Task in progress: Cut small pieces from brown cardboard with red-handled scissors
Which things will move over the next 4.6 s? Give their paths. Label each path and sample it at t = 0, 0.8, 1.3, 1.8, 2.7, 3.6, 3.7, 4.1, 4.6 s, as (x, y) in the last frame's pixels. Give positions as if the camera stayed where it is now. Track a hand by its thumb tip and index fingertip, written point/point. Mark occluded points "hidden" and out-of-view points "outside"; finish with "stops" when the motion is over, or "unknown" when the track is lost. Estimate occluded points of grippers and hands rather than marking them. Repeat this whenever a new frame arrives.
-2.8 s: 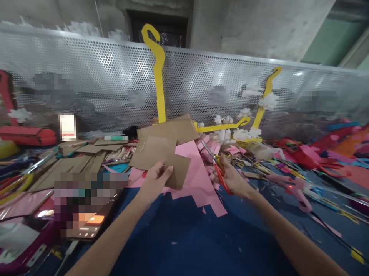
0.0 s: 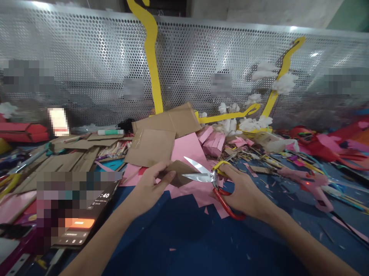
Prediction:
red and yellow handled scissors: (215, 179) (215, 179) (215, 179) (212, 181) (213, 180) (210, 186) (210, 186) (211, 181) (231, 171)
small taped brown cardboard piece: (180, 173) (180, 173) (181, 174) (182, 175) (183, 177) (184, 180) (184, 180) (186, 180) (172, 172)
left hand: (175, 171)/(180, 170) (174, 172)/(179, 170) (176, 173)/(183, 171) (177, 175)/(187, 171) (178, 176)/(187, 174) (179, 181)/(188, 182) (179, 181)/(188, 182) (180, 179)/(186, 180) (170, 165)/(172, 164)
right hand: (216, 188)/(214, 176) (212, 190)/(215, 181) (214, 188)/(215, 175) (215, 189)/(211, 177) (214, 190)/(213, 176) (214, 195)/(211, 185) (216, 194)/(213, 187) (211, 189)/(211, 178) (231, 168)/(217, 177)

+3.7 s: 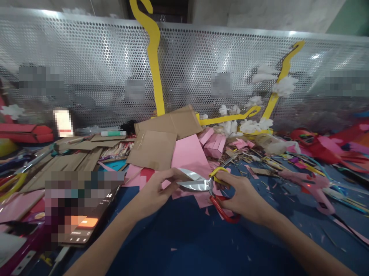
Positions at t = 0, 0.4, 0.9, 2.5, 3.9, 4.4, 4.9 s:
red and yellow handled scissors: (211, 187) (212, 182) (232, 172) (213, 179) (212, 175) (212, 175) (216, 168)
small taped brown cardboard piece: (186, 181) (187, 181) (173, 173) (170, 157) (176, 168) stops
left hand: (180, 181)/(189, 182) (182, 179)/(187, 180) (172, 166)/(173, 165) (168, 162)/(164, 155) (173, 171)/(172, 162) (173, 171)/(171, 163) (171, 167)/(169, 166)
right hand: (217, 195)/(214, 188) (212, 190)/(212, 179) (232, 169)/(218, 178) (214, 191)/(214, 186) (217, 186)/(216, 179) (217, 184)/(216, 183) (218, 179)/(217, 172)

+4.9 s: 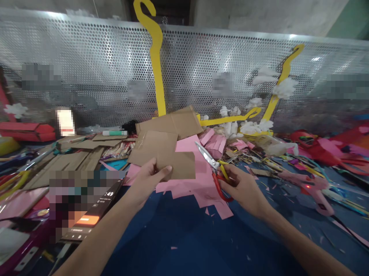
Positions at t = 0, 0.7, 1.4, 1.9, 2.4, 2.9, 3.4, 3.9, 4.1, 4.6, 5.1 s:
red and yellow handled scissors: (217, 169) (220, 173) (219, 178) (216, 180) (217, 182) (215, 183) (215, 181) (219, 180) (225, 174) (225, 171) (223, 169)
left hand: (172, 167)/(170, 166) (166, 161)/(169, 154) (177, 172)/(179, 166) (177, 171)/(179, 163) (177, 172)/(179, 165) (177, 173)/(179, 167) (178, 173)/(179, 167) (178, 173)/(178, 169) (176, 169)/(174, 165) (170, 163)/(170, 161) (175, 177)/(175, 165)
right hand: (219, 180)/(217, 173) (216, 184)/(219, 174) (214, 187)/(219, 182) (214, 187)/(219, 184) (214, 193)/(221, 189) (215, 194)/(221, 191) (215, 195)/(221, 191) (212, 197)/(217, 179) (215, 191)/(220, 171) (218, 179)/(223, 171) (218, 176)/(223, 173)

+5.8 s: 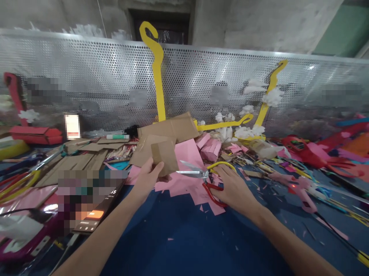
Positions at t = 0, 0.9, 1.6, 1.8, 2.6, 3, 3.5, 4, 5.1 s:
red and yellow handled scissors: (208, 177) (213, 170) (208, 186) (210, 185) (210, 186) (211, 185) (213, 180) (211, 184) (193, 195)
small taped brown cardboard piece: (165, 157) (162, 156) (165, 159) (167, 160) (168, 159) (167, 158) (158, 151) (166, 152) (175, 154)
left hand: (166, 162)/(166, 160) (170, 164)/(166, 157) (172, 165)/(169, 159) (174, 167)/(171, 160) (175, 168)/(172, 162) (174, 168)/(172, 163) (166, 159)/(163, 158) (167, 161)/(166, 163) (168, 158)/(169, 164)
right hand: (210, 184)/(209, 170) (209, 184)/(213, 169) (208, 180)/(218, 194) (208, 180)/(219, 193) (209, 180)/(216, 194) (209, 181)/(214, 195) (213, 180)/(212, 189) (210, 183)/(214, 195) (196, 218)/(193, 205)

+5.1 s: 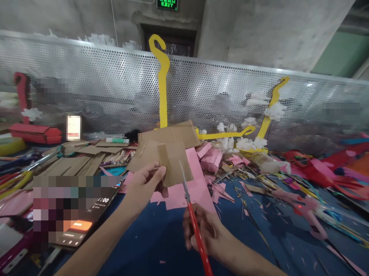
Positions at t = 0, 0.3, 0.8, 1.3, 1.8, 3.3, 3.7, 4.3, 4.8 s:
small taped brown cardboard piece: (175, 163) (175, 163) (175, 164) (169, 159) (175, 163) (179, 167) (181, 168) (185, 164) (185, 164)
left hand: (167, 168)/(167, 174) (167, 169)/(168, 173) (168, 169)/(170, 172) (161, 164)/(162, 167) (169, 169)/(168, 171) (173, 173)/(167, 182) (175, 173)/(172, 183) (181, 183)/(179, 197) (180, 182)/(178, 198)
right hand: (194, 240)/(190, 222) (194, 243)/(190, 223) (194, 246)/(188, 224) (199, 240)/(188, 225) outside/(182, 227) (195, 252)/(187, 233) (190, 256)/(190, 235) (194, 245)/(189, 228) (191, 245)/(188, 227)

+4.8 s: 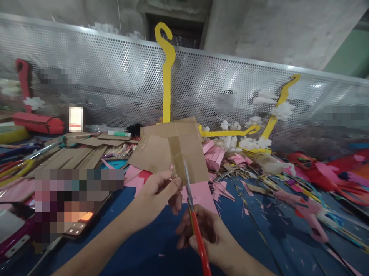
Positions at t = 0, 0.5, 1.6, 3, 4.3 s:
red and yellow handled scissors: (193, 212) (191, 211) (191, 211) (192, 218) (190, 221)
small taped brown cardboard piece: (188, 160) (187, 159) (187, 159) (188, 169) (185, 176)
left hand: (183, 178)/(180, 194) (181, 178)/(176, 193) (180, 177)/(174, 195) (181, 181)/(174, 194) (172, 168)/(169, 188)
right hand: (192, 242)/(188, 223) (188, 240)/(186, 222) (188, 241)/(185, 223) (186, 250)/(182, 228) (185, 253)/(181, 236)

